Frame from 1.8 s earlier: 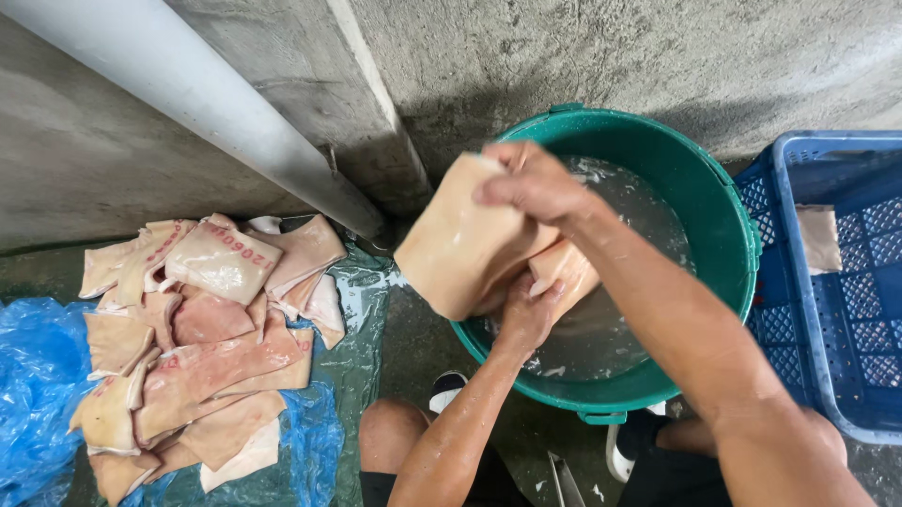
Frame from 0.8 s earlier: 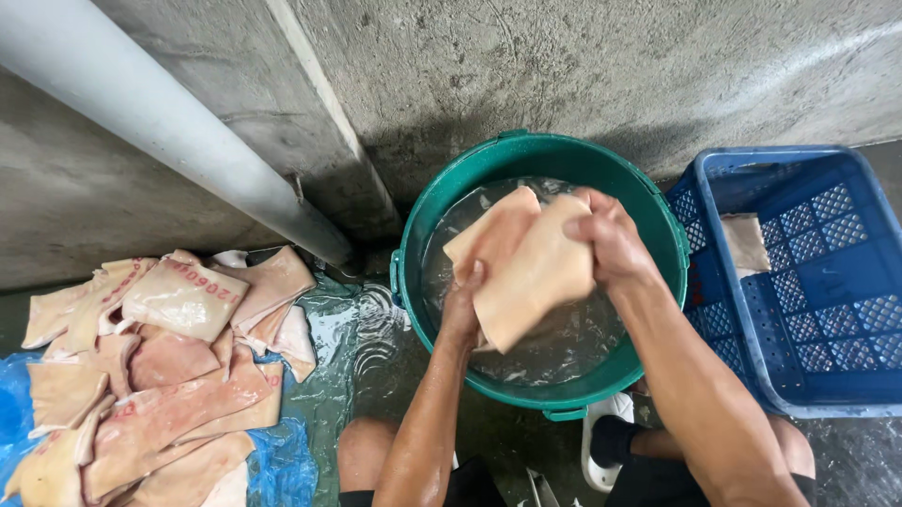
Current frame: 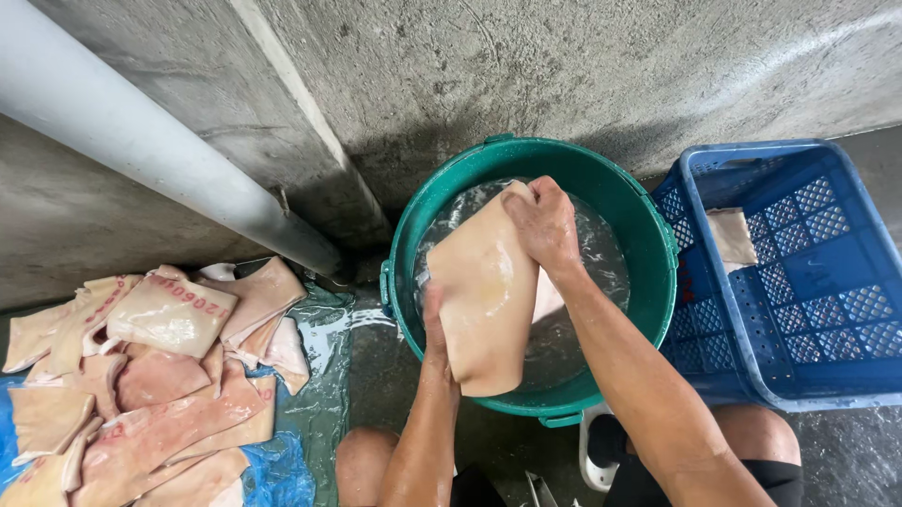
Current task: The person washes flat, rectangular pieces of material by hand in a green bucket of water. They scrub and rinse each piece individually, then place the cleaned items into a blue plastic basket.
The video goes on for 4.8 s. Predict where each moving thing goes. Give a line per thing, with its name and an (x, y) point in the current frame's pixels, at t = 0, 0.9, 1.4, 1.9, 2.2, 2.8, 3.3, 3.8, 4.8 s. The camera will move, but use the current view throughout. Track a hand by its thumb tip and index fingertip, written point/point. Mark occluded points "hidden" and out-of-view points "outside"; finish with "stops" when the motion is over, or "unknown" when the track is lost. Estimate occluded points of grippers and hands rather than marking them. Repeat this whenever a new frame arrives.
plain tan pork skin sheet: (486, 289) (630, 294) outside (866, 369) (782, 363) (758, 378) (768, 351) stops
pinkish pork skin sheet: (544, 293) hidden hidden (774, 354) (716, 366) (736, 327) hidden hidden hidden
left hand: (442, 288)/(476, 270) (571, 292)/(566, 235) (788, 348)/(802, 303) (804, 339)/(815, 327) (734, 337)/(745, 331) (739, 377)/(768, 343) (802, 354)/(819, 305) (684, 288)/(680, 237) (493, 372)/(496, 333)
right hand: (509, 198)/(524, 204) (680, 317)/(721, 244) outside outside (826, 387)/(842, 394) (776, 391)/(800, 414) (807, 331)/(833, 336) (705, 266)/(733, 236) (531, 370)/(519, 362)

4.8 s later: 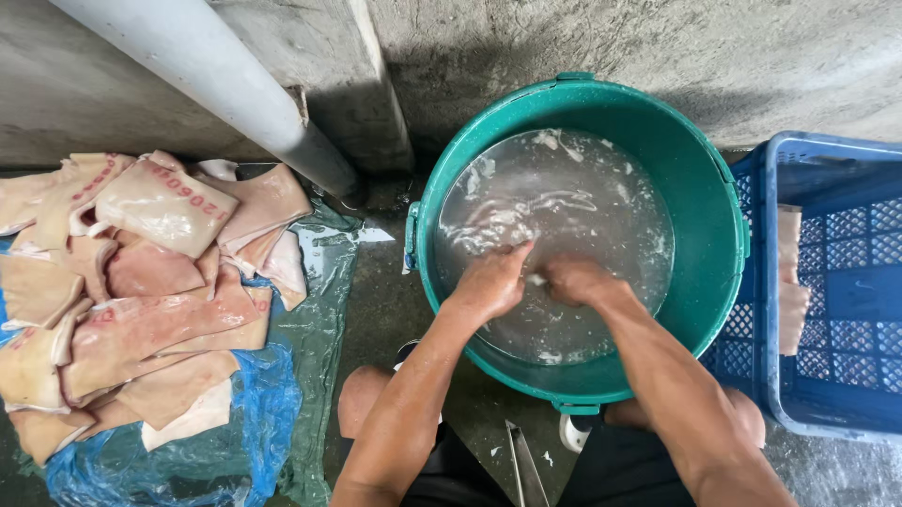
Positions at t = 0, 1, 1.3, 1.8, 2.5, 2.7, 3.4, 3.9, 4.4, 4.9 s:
large pale pork skin sheet: hidden (510, 221) (531, 225) (530, 239) (534, 293) (545, 280) (547, 225) (492, 187) (508, 198) (507, 187)
small pinkish pork skin sheet: hidden hidden hidden hidden hidden hidden hidden hidden (590, 258) (541, 246)
left hand: (518, 279)/(528, 239) (490, 228)/(484, 217) (518, 244)/(510, 226) (512, 216)/(514, 232) (536, 255)/(537, 238) (531, 256)/(532, 239) (525, 196)/(515, 180) (496, 183)/(469, 181) (547, 194)/(567, 208) (519, 232)/(497, 216)
right hand: (552, 288)/(539, 279) (548, 206)/(567, 179) (575, 211)/(586, 203) (552, 207)/(551, 200) (509, 204)/(524, 181) (527, 223)/(537, 188) (597, 170)/(598, 165) (521, 325)/(532, 295) (620, 224)/(587, 205) (554, 211)/(562, 203)

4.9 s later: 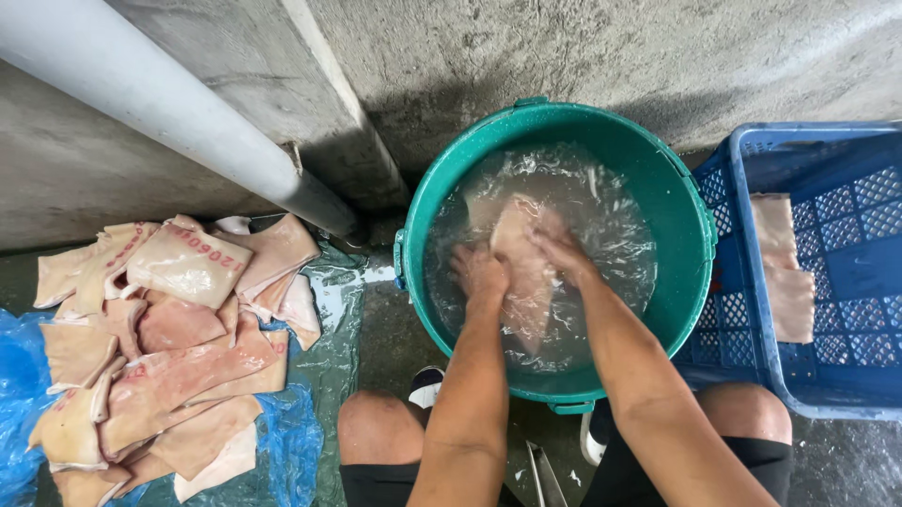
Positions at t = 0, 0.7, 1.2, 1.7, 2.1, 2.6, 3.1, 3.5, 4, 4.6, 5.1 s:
large pale pork skin sheet: (485, 215) (488, 211) (508, 196) (551, 174) (539, 188) (551, 200) (549, 200) (550, 198) (547, 199) (546, 200) (668, 180)
small pinkish pork skin sheet: (526, 268) (518, 260) (524, 254) (511, 211) (533, 229) (549, 236) (550, 234) (551, 233) (550, 233) (553, 233) (689, 211)
left hand: (500, 256)/(479, 243) (481, 243)/(475, 249) (500, 235)/(482, 215) (507, 242)/(494, 214) (514, 241)/(496, 214) (523, 248)/(514, 235) (529, 250)/(519, 237) (528, 250)/(517, 235) (527, 250)/(514, 238) (528, 247)/(518, 239) (656, 225)/(641, 198)
right hand: (532, 234)/(542, 225) (527, 242)/(533, 245) (545, 224)/(556, 199) (559, 234)/(572, 200) (576, 229)/(597, 199) (583, 250)/(597, 224) (582, 251)/(603, 224) (582, 251)/(605, 222) (581, 251)/(602, 224) (583, 253)/(608, 224) (710, 241)/(762, 216)

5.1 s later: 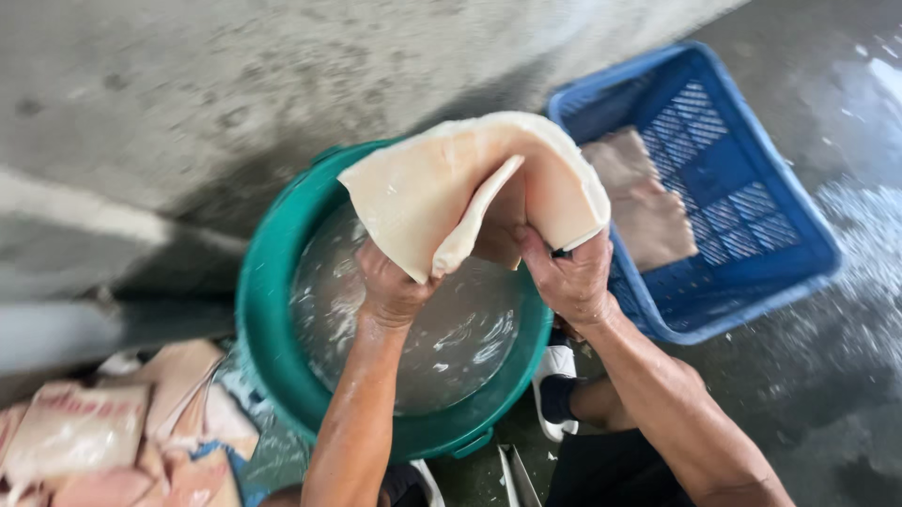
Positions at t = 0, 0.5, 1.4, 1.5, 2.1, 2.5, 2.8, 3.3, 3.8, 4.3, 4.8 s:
large pale pork skin sheet: (476, 176) (743, 180) (644, 308) (643, 308) (628, 231) stops
small pinkish pork skin sheet: (486, 214) (741, 216) (655, 303) (652, 304) hidden hidden hidden hidden hidden hidden hidden
red-stamped pork skin strip: hidden hidden hidden hidden hidden hidden hidden (359, 263) (373, 252) (390, 294) (416, 296)
left hand: (457, 245)/(436, 222) (710, 218)/(725, 195) (644, 297)/(653, 273) (635, 294)/(643, 262) (693, 243)/(706, 196) (481, 205)/(466, 159) (364, 278)/(342, 234) (341, 311)/(314, 278) (364, 294)/(353, 271) (361, 248)/(383, 261) (381, 279)/(393, 275)
right hand: (523, 230)/(554, 190) (743, 257)/(812, 240) (727, 318)/(749, 298) (721, 314)/(738, 306) (710, 247)/(739, 230) (492, 199)/(499, 169) (394, 261)/(391, 231) (360, 283)/(361, 261) (407, 233)/(391, 209) (391, 253)/(388, 253) (400, 229)/(416, 221)

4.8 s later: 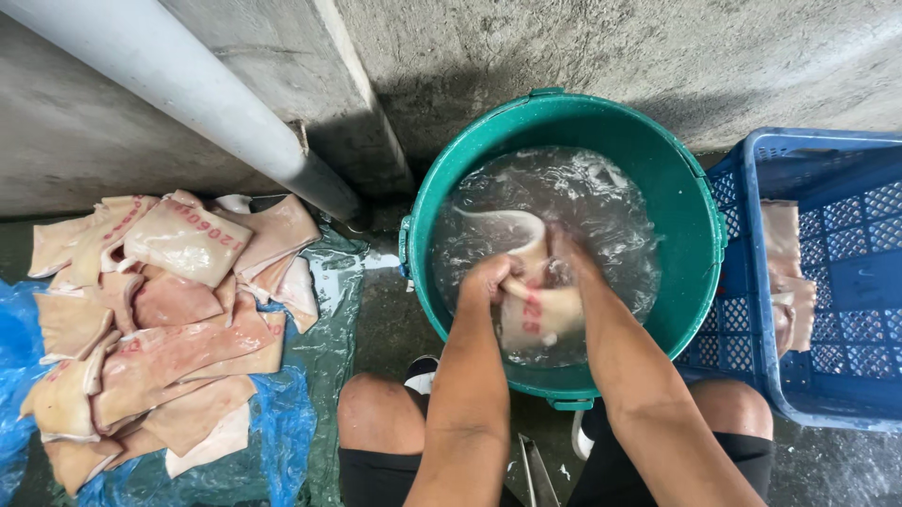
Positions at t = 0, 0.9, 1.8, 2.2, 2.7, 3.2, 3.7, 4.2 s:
red-stamped pork skin strip: (530, 286) (513, 266) (503, 229) (555, 246) (547, 245) (408, 218) (342, 229) (407, 265)
left hand: (514, 255)/(522, 257) (512, 234)/(517, 243) (467, 221)/(470, 226) (576, 284)/(552, 253) (560, 235)/(559, 227) (421, 229)/(413, 220) (340, 250)/(336, 242) (370, 267)/(379, 255)
right hand: (546, 218)/(555, 219) (502, 239)/(511, 219) (510, 277)/(534, 223) (547, 221)/(555, 216) (544, 215)/(551, 200) (385, 191)/(397, 132) (328, 203)/(330, 171) (387, 226)/(385, 193)

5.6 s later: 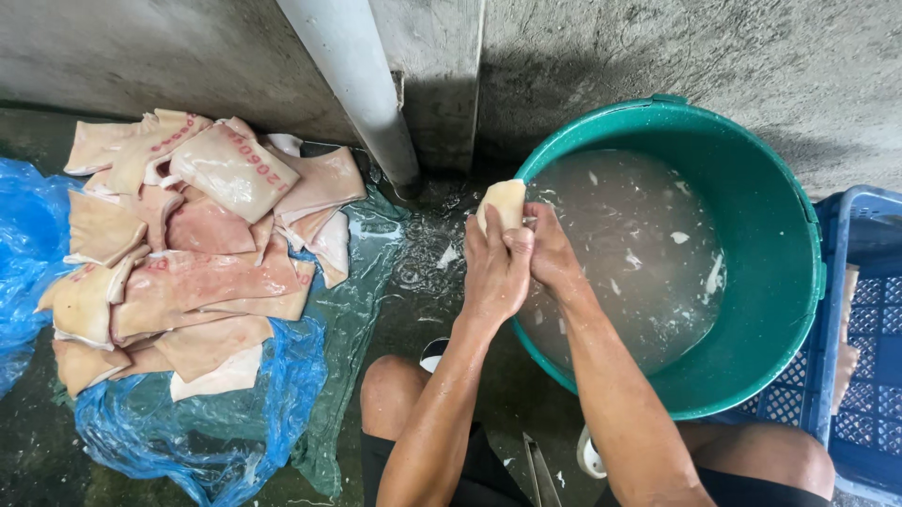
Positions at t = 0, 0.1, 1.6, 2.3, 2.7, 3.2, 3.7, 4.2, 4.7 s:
red-stamped pork skin strip: (503, 211) (500, 218) (488, 245) (488, 245) (488, 245) (483, 243) (493, 260) (771, 207) (744, 279)
short pale pork skin piece: hidden hidden (628, 247) (600, 290) (589, 227) (562, 267) (602, 247) (633, 161) (599, 177)
left hand: (525, 234)/(485, 211) (543, 247)/(490, 217) (599, 221)/(593, 246) (582, 259)/(575, 258) (580, 248)/(571, 236) (580, 260)/(569, 264) (586, 274)/(576, 259) (618, 294)/(615, 292) (605, 234)/(607, 223)
right hand: (503, 229)/(521, 207) (512, 238)/(524, 215) (632, 249)/(637, 233) (598, 312)/(600, 305) (626, 229)/(614, 216) (512, 239)/(509, 191) (520, 244)/(510, 225) outside (898, 203)/(889, 169)

